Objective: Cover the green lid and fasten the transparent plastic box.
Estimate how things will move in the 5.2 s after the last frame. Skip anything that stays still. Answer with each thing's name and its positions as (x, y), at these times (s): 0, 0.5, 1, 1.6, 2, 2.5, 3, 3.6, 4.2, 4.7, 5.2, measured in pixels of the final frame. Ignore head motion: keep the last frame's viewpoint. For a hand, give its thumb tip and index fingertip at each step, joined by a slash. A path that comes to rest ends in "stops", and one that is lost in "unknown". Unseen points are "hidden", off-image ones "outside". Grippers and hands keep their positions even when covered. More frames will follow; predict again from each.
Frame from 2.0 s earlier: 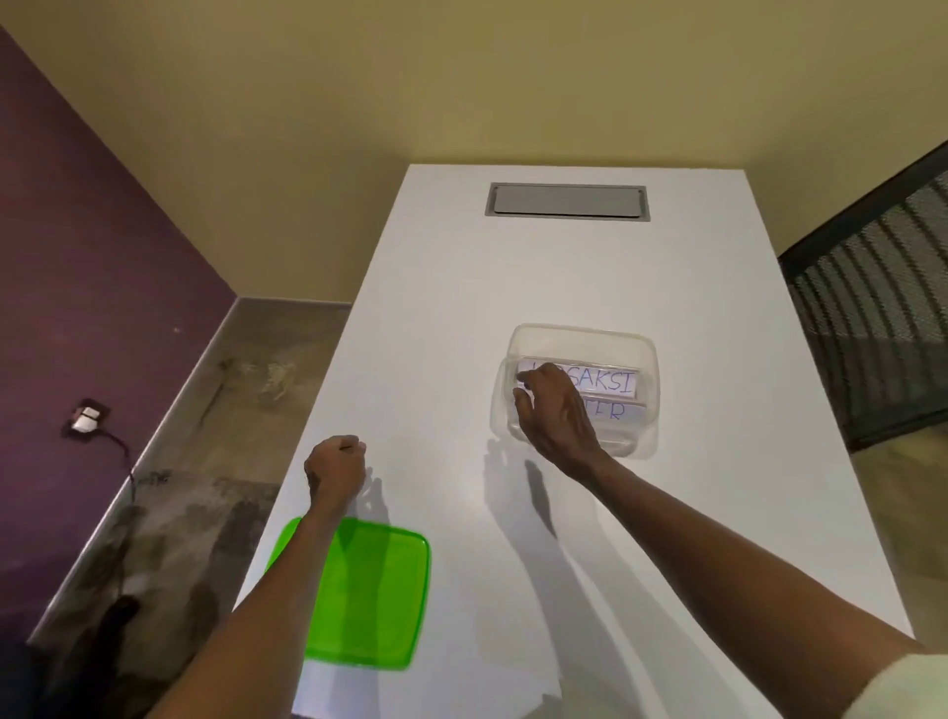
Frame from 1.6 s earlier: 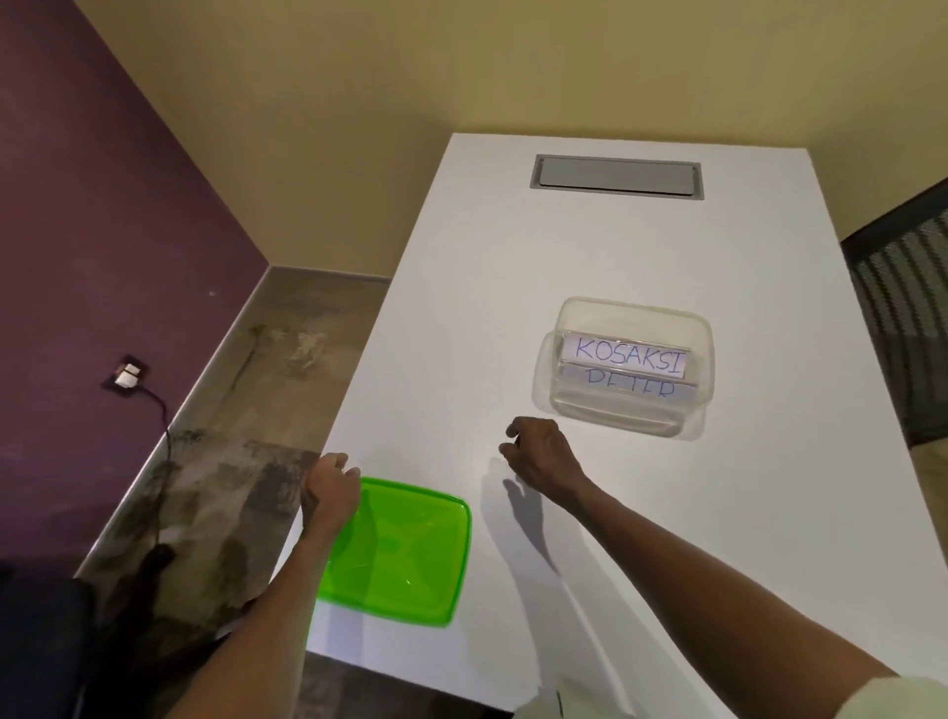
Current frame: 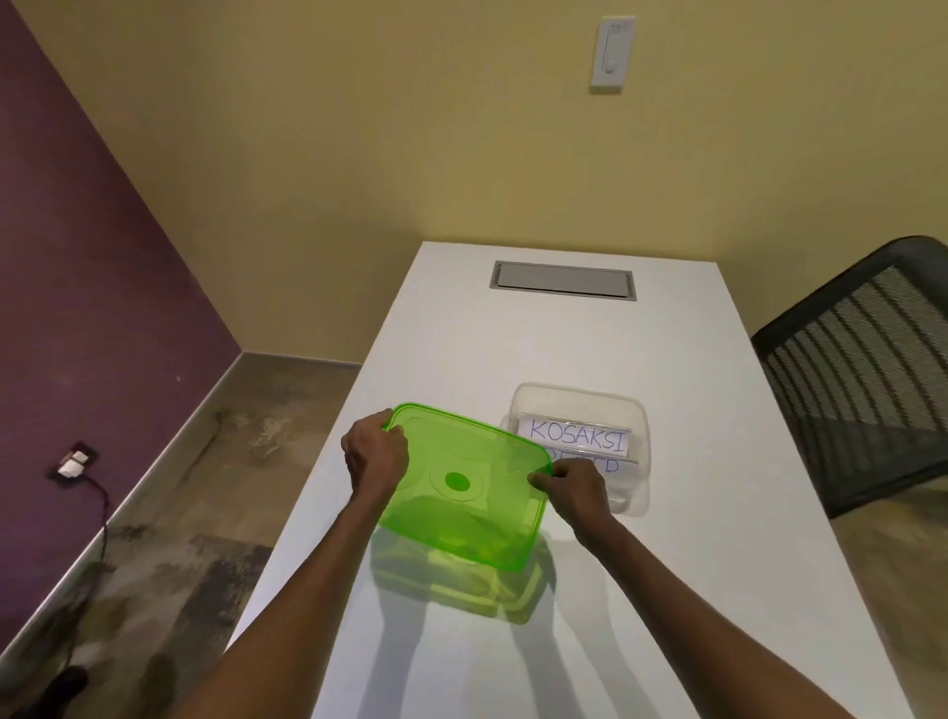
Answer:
green plastic lid: (459, 483) (537, 432) (583, 389) (587, 373) (580, 381) (594, 377) (601, 401) (587, 420) (583, 423) stops
left hand: (392, 427)/(386, 411) (447, 375)/(454, 366) (488, 363)/(491, 407) (500, 376)/(503, 383) (494, 376)/(502, 375) (514, 369)/(505, 364) (526, 413)/(537, 394) (510, 433)/(532, 416) (511, 433)/(524, 421) (514, 445)/(520, 452) (510, 446)/(515, 444)
right hand: (531, 481)/(549, 499) (602, 431)/(600, 421) (661, 387)/(653, 376) (677, 392)/(673, 331) (696, 367)/(674, 380) (666, 387)/(694, 361) (665, 430)/(673, 430) (640, 452)/(658, 447) (637, 452)/(650, 440) (629, 472)/(654, 427) (632, 471)/(653, 425)

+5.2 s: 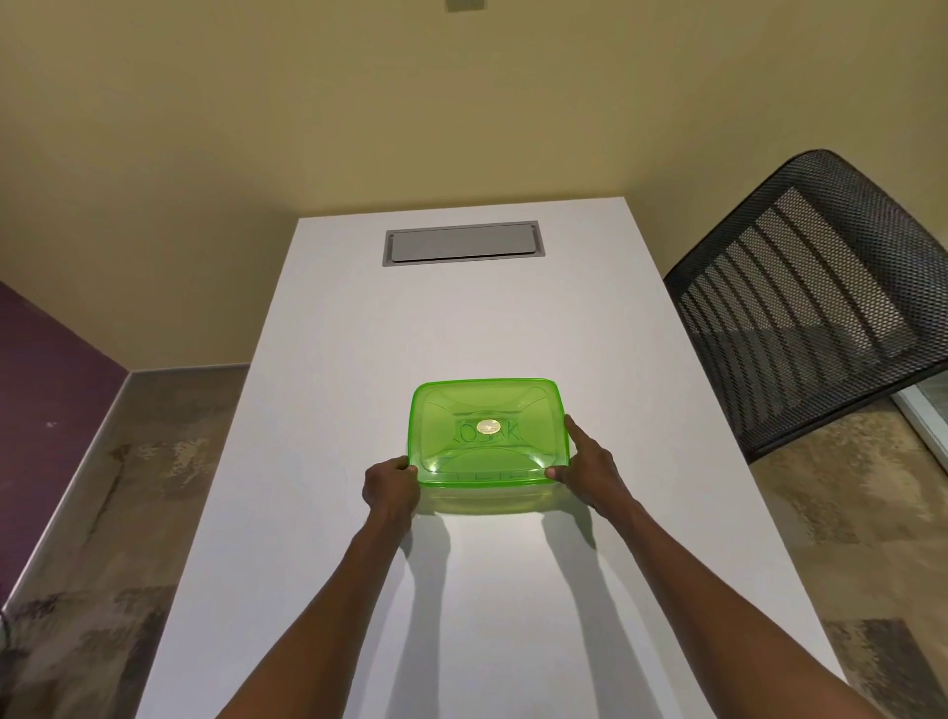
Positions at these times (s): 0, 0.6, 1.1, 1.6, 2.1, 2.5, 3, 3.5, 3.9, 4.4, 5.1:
left hand: (413, 473)/(420, 467) (510, 431)/(471, 386) (543, 452)/(514, 396) (544, 448)/(513, 398) (529, 440)/(465, 396) (505, 431)/(430, 411) (494, 421)/(430, 413) (492, 416)/(431, 413) (497, 427)/(433, 411) (429, 444)/(407, 428) (413, 480)/(419, 481)
right hand: (548, 474)/(566, 415) (568, 410)/(578, 419) (543, 376)/(550, 392) (541, 386)/(556, 391) (535, 380)/(543, 388) (452, 369)/(463, 375) (417, 385)/(441, 381) (421, 382)/(437, 382) (417, 391)/(431, 385) (434, 397)/(435, 402) (428, 497)/(428, 500)

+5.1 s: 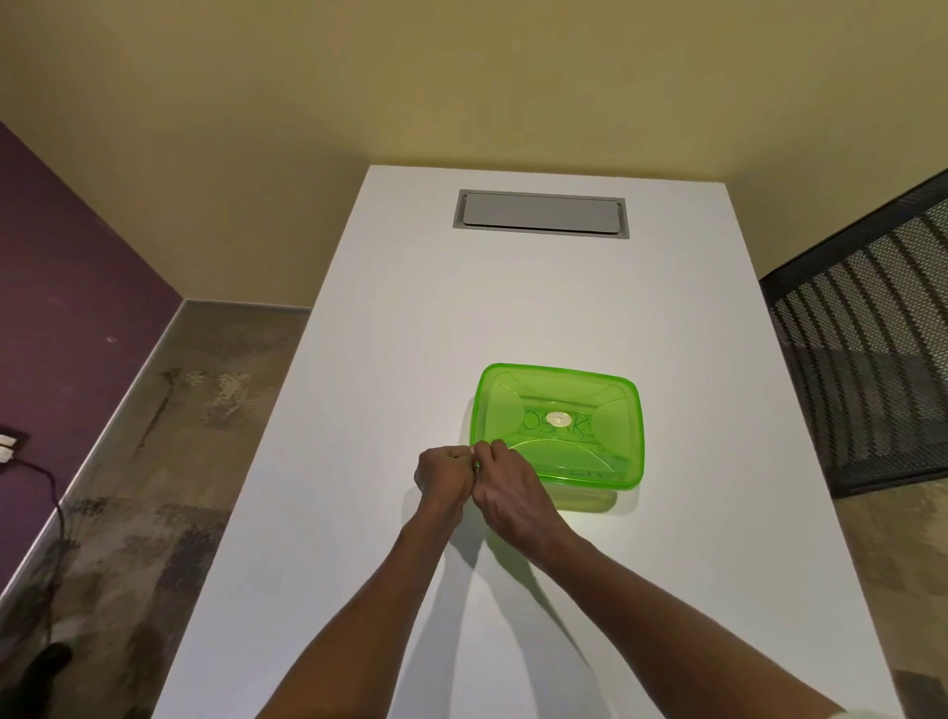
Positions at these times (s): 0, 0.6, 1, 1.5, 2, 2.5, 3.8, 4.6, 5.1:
left hand: (474, 462)/(482, 465) (479, 449)/(484, 468) (533, 452)/(514, 426) (617, 477)/(597, 467) (614, 470)/(591, 458) (625, 448)/(609, 407) (612, 431)/(587, 385) (545, 419)/(530, 380) (544, 418)/(528, 378)
right hand: (491, 483)/(487, 485) (500, 474)/(493, 476) (595, 461)/(599, 456) (624, 467)/(635, 479) (616, 469)/(634, 477) (631, 415)/(651, 428) (628, 378)/(635, 385) (567, 419)/(595, 384) (568, 419)/(596, 383)

